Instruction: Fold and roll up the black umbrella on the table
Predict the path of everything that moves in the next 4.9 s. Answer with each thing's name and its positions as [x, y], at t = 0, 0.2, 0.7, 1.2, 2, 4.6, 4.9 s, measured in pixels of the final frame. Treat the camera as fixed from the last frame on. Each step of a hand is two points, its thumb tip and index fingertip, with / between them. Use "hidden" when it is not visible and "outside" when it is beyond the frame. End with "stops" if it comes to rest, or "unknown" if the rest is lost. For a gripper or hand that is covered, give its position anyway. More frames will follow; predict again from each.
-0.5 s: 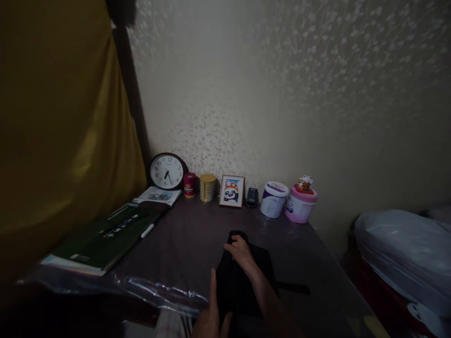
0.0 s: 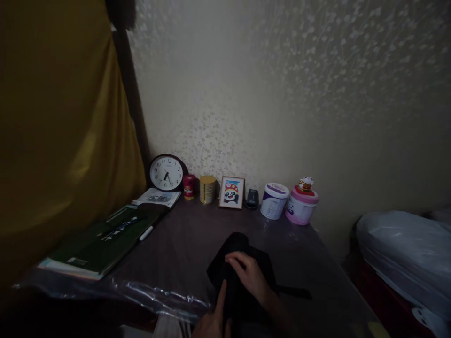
left hand: [224, 320]/[223, 281] [224, 321]/[222, 285] [224, 319]/[218, 285] [224, 315]/[217, 283] [224, 315]/[217, 284] [221, 318]/[216, 292] [227, 323]/[216, 281]
right hand: [231, 259]/[225, 259] [234, 265]/[227, 261] [232, 242]/[228, 236] [268, 262]/[262, 259] [255, 255]/[254, 247] [224, 297]/[218, 283] [222, 306]/[215, 292]

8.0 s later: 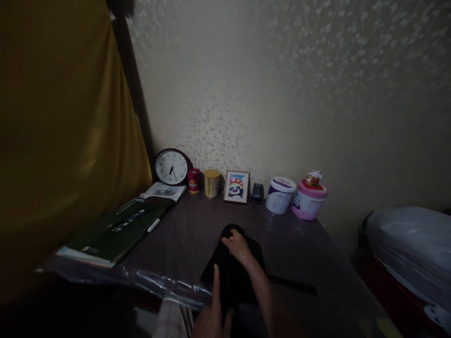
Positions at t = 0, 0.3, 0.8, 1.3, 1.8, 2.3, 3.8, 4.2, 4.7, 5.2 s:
left hand: [228, 308]/[214, 271] [229, 314]/[228, 273] [224, 311]/[219, 275] [225, 307]/[216, 277] [226, 308]/[218, 280] [227, 304]/[216, 276] [224, 294]/[212, 274] [223, 296]/[213, 274] [221, 299]/[213, 276] [221, 306]/[211, 282]
right hand: [224, 239]/[227, 233] [222, 241]/[225, 234] [230, 256]/[223, 253] [228, 232]/[225, 227] [223, 258]/[214, 260] [233, 254]/[229, 246] [260, 254]/[256, 261] [254, 247]/[250, 245] [241, 236]/[238, 232] [219, 245]/[223, 233]

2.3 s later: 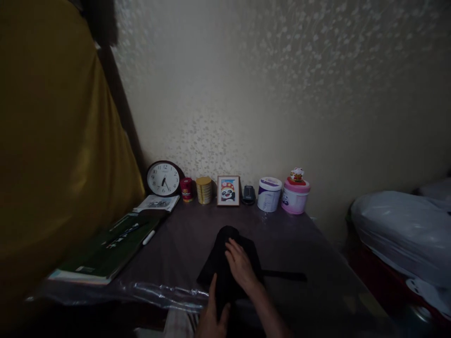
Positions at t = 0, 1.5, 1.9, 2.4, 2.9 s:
left hand: [225, 300]/[213, 277] [220, 290]/[209, 275] [220, 293]/[210, 275] [218, 297]/[210, 278] [219, 304]/[209, 284]
right hand: [227, 252]/[223, 246] [252, 250]/[250, 257] [246, 243]/[242, 243] [233, 235]/[231, 232] [214, 247]/[216, 235]

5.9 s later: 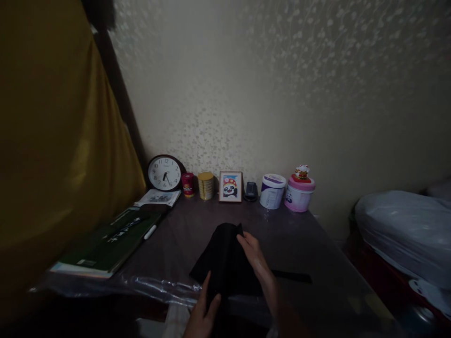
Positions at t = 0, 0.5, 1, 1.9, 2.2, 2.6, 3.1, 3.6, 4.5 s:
left hand: [218, 291]/[209, 273] [216, 295]/[208, 277] [215, 294]/[200, 271] [217, 294]/[211, 271] [218, 294]/[209, 272] [217, 293]/[206, 273] [214, 300]/[206, 281] [217, 290]/[206, 275] [214, 288]/[204, 274]
right hand: [239, 235]/[235, 235] [219, 234]/[222, 229] [213, 240]/[216, 237] [222, 257]/[215, 255] [217, 248]/[211, 244] [221, 226]/[217, 223] [201, 272]/[196, 280] [256, 260]/[251, 252] [249, 244]/[249, 252]

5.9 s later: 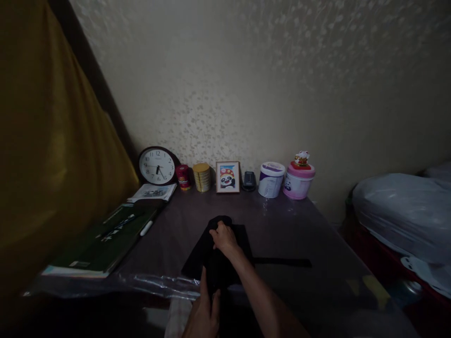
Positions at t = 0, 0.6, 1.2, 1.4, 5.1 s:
black folding umbrella: [216, 260] [216, 258] [219, 255] [219, 255] [224, 267]
left hand: [215, 288]/[203, 269] [216, 287]/[213, 264] [215, 283]/[207, 265] [217, 284]/[205, 266] unknown
right hand: [212, 231]/[214, 229] [207, 236]/[206, 232] [221, 222]/[215, 218] [223, 217]/[221, 211] [221, 241]/[225, 229]

